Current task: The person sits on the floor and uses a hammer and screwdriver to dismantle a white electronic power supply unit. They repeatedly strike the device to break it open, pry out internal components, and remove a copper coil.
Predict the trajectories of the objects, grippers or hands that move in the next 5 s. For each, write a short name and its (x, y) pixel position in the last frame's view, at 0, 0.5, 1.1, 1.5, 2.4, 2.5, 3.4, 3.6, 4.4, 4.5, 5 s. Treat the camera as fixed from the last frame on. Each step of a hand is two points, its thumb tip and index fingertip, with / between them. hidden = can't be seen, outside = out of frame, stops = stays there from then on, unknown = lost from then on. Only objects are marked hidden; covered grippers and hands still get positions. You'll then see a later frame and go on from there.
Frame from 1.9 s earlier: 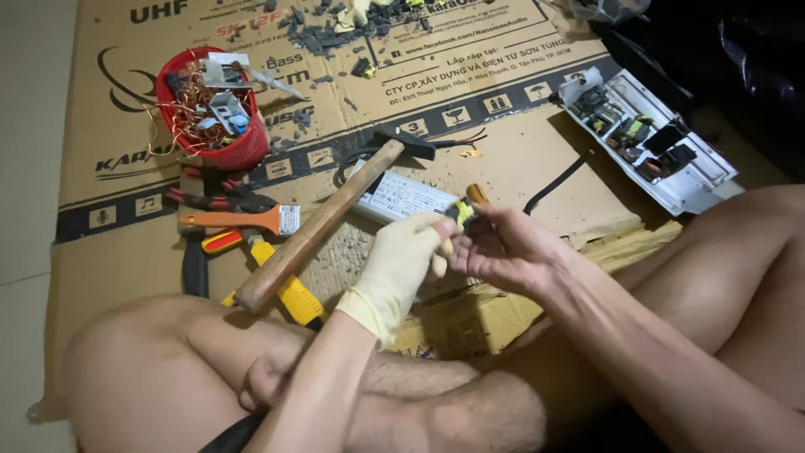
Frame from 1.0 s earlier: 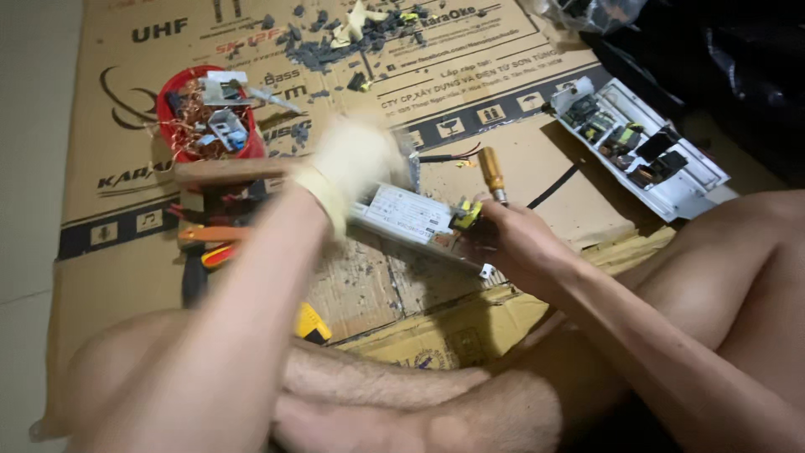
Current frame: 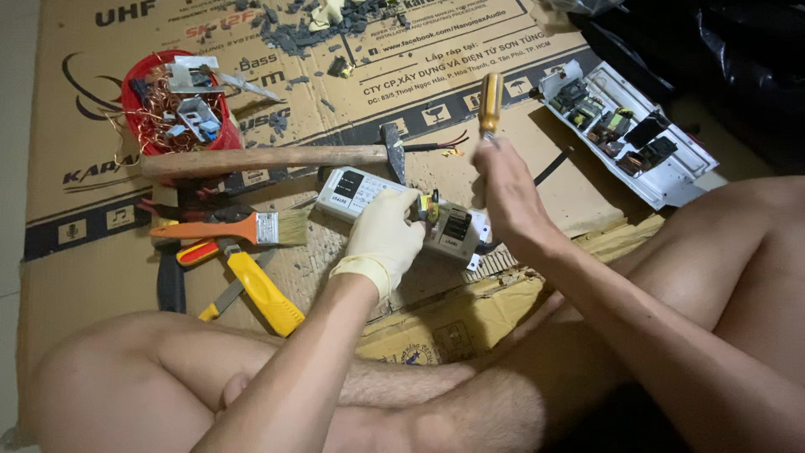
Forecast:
wooden-handled hammer: (283, 157) (283, 157) (283, 157) (283, 157) (322, 160) (320, 147) (346, 156) (356, 178) (306, 94) (342, 188) (288, 110)
amber-handled screwdriver: (489, 122) (455, 146) (427, 152) (429, 156) (427, 156) (422, 156) (416, 160) (416, 157) (412, 163) stops
left hand: (420, 221)/(420, 194) (415, 224)/(421, 207) (415, 228)/(418, 208) (398, 212)/(396, 195) (343, 157)/(326, 177) (340, 142)/(343, 180) (374, 200)/(314, 213) (373, 213)/(325, 221) (341, 131)/(300, 143) (358, 227)/(324, 239) (315, 134)/(279, 153)
right hand: (485, 150)/(471, 165) (439, 179)/(434, 179) (423, 184)/(426, 174) (418, 188)/(426, 175) (419, 190)/(431, 175) (417, 194)/(428, 178) (420, 186)/(428, 182) (422, 189)/(428, 181) (421, 189)/(426, 188) (422, 185)/(424, 193) (419, 193)/(424, 187)

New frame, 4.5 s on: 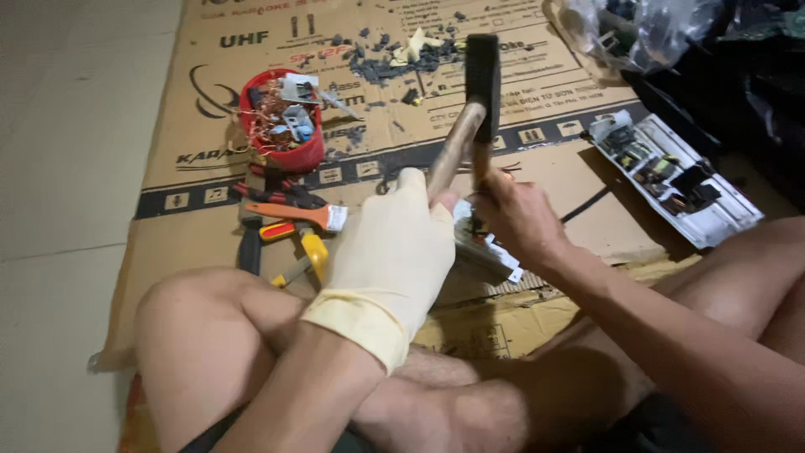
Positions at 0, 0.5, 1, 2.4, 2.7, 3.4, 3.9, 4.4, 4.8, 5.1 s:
wooden-handled hammer: (449, 157) (427, 97) (453, 139) (463, 151) (447, 80) (458, 194) (458, 159) (433, 147) (395, 175) (342, 223)
amber-handled screwdriver: (481, 170) (479, 175) (481, 179) (490, 178) (494, 170) (497, 184) (519, 185) (526, 181) (565, 177) (518, 197)
small yellow-taped transformer with copper coil: (479, 224) (479, 224) (479, 224) (479, 224) (479, 224) (479, 224) (479, 224) (479, 224) (479, 224) (498, 228)
left hand: (448, 196)/(416, 206) (433, 120)/(399, 134) (429, 196)/(457, 110) (445, 206)/(470, 133) (451, 154)/(444, 118) (466, 234)/(431, 249) (463, 184)/(441, 219) (440, 180)/(408, 215) (396, 193)/(383, 206) (411, 196)/(399, 185)
right hand: (483, 194)/(484, 202) (479, 200)/(484, 196) (479, 201)/(485, 200) (486, 205)/(489, 187) (495, 197)/(496, 193) (496, 197)/(501, 200) (501, 184)/(518, 193) (511, 210)/(513, 211) (550, 217)/(540, 229) (483, 238)/(513, 226)

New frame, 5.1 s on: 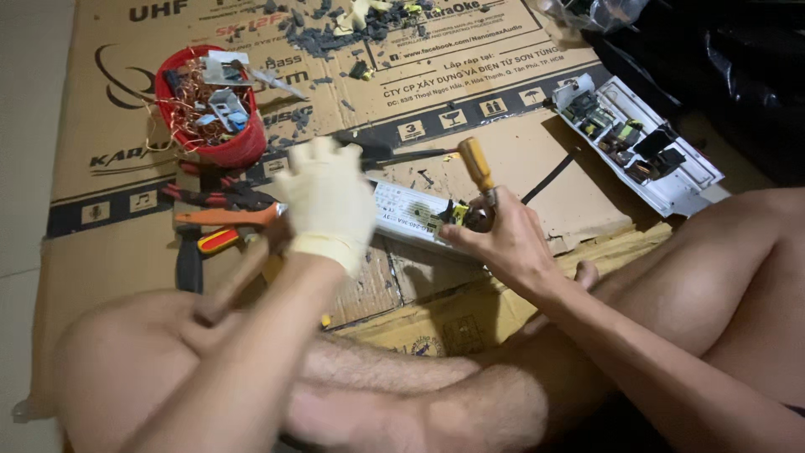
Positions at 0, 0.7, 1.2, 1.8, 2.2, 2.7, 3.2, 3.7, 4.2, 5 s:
amber-handled screwdriver: (482, 179) (481, 181) (476, 185) (480, 183) (499, 178) (499, 180) (483, 190) (498, 179) (503, 175) (569, 188)
small yellow-taped transformer with copper coil: (462, 216) (458, 218) (455, 224) (451, 223) (448, 212) (457, 210) (458, 228) (472, 203) (479, 194) (525, 208)
dark ferrite core piece with yellow tape: hidden hidden hidden hidden hidden hidden hidden (422, 186) (432, 119) (448, 1)
left hand: (364, 186)/(350, 174) (443, 214)/(444, 219) (451, 216)/(441, 212) (441, 222)/(440, 224) (435, 206)/(432, 211) (438, 207)/(436, 212) (447, 213)/(445, 218) (411, 180)/(415, 183) (411, 156)/(401, 154) (480, 188)/(478, 186)
right hand: (447, 227)/(478, 209) (448, 236)/(468, 210) (444, 247)/(459, 216) (444, 244)/(462, 221) (454, 221)/(486, 220) (465, 210)/(487, 211) (457, 214)/(452, 225) (483, 183)/(475, 194) (491, 176)/(476, 188) (536, 180)/(526, 201)

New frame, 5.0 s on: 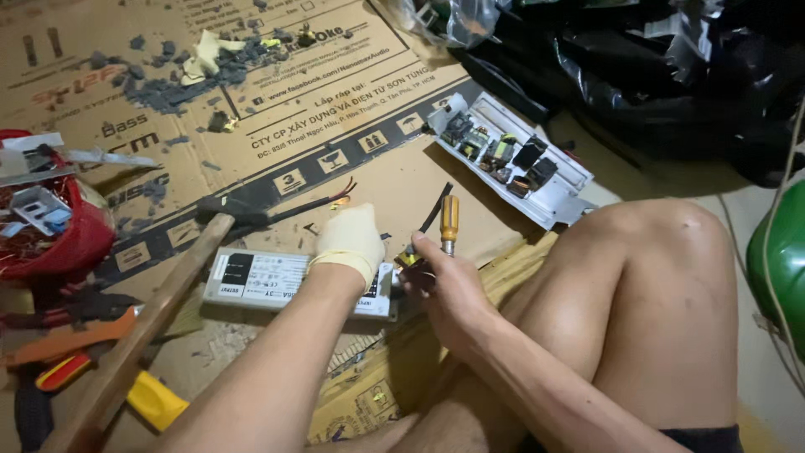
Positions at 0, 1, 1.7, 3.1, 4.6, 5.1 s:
amber-handled screwdriver: (449, 233) (369, 247) (383, 239) (366, 236) (376, 226) (383, 224)
small yellow-taped transformer with copper coil: (410, 262) (337, 279) (334, 283) (333, 280) (323, 285) (324, 287)
left hand: (370, 238)/(370, 233) (341, 278)/(333, 268) (336, 286)/(325, 268) (333, 287)/(326, 267) (333, 302)/(315, 278) (326, 303)/(312, 267)
right hand: (414, 232)/(413, 250) (328, 302)/(359, 306) (338, 280)/(380, 275) (340, 299)/(375, 289) (348, 262)/(348, 258) (368, 260)/(362, 256)

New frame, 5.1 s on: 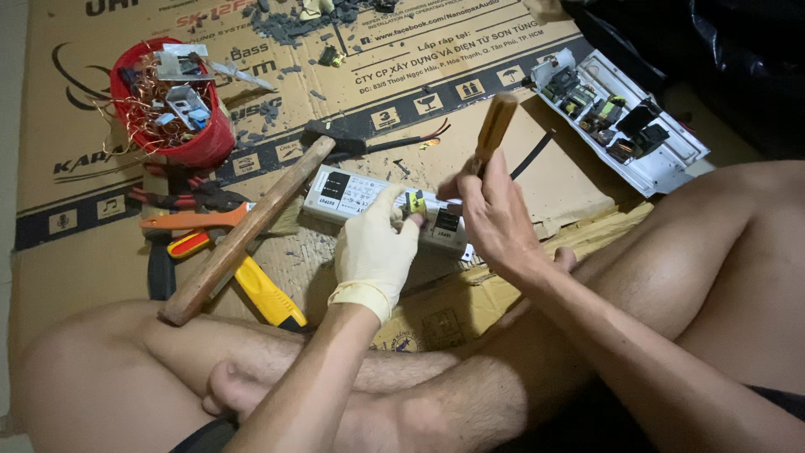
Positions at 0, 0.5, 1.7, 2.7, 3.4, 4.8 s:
amber-handled screwdriver: (487, 145) (429, 170) (479, 139) (466, 159) (482, 155) (477, 156)
small yellow-taped transformer with copper coil: (414, 205) (424, 203) (431, 190) (439, 195) (442, 201) (433, 209)
left hand: (415, 218)/(404, 187) (408, 207)/(415, 205) (405, 190)/(415, 185) (439, 206)/(442, 193) (434, 214)/(438, 191) (424, 219)/(433, 191)
right hand: (466, 177)/(458, 175) (422, 230)/(434, 204) (429, 191)/(453, 187) (442, 213)/(449, 191) (454, 212)/(467, 202) (453, 188)/(451, 184)

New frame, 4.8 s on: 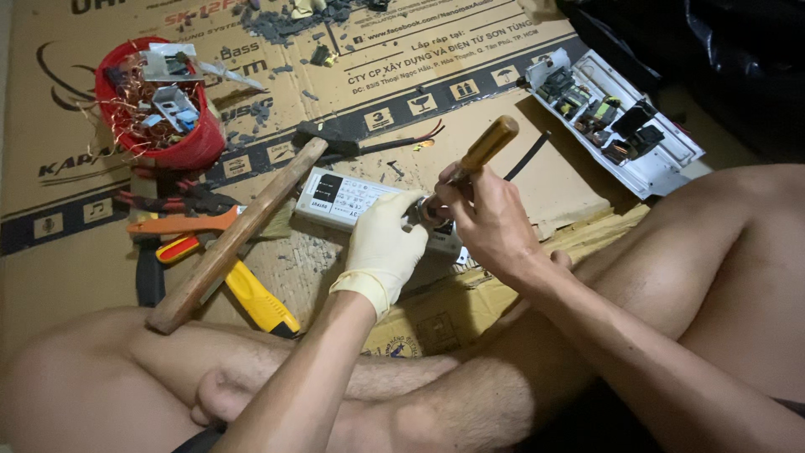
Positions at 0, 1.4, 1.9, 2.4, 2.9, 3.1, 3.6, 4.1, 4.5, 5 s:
wooden-handled hammer: (248, 224) (258, 207) (331, 179) (387, 227) (357, 155) (351, 173) (339, 157) (307, 191) (316, 212) (316, 212)
amber-handled screwdriver: (470, 161) (446, 169) (438, 167) (436, 166) (425, 172) (426, 175) (424, 188) (463, 186) (468, 191) (502, 180)
left hand: (418, 224)/(426, 195) (297, 209)/(277, 192) (328, 192)/(330, 207) (386, 269)/(336, 286) (372, 246)/(329, 270) (365, 236)/(326, 258) (349, 227)/(315, 255) (325, 196)/(301, 185) (424, 229)/(429, 196) (414, 221)/(421, 200)
right hand: (447, 193)/(445, 189) (434, 198)/(436, 196) (425, 205)/(433, 202) (431, 193)/(432, 195) (425, 195)/(431, 198) (424, 203)/(431, 193) (419, 208)/(426, 202) (438, 209)/(444, 199) (445, 213)/(448, 205) (473, 192)/(471, 190)

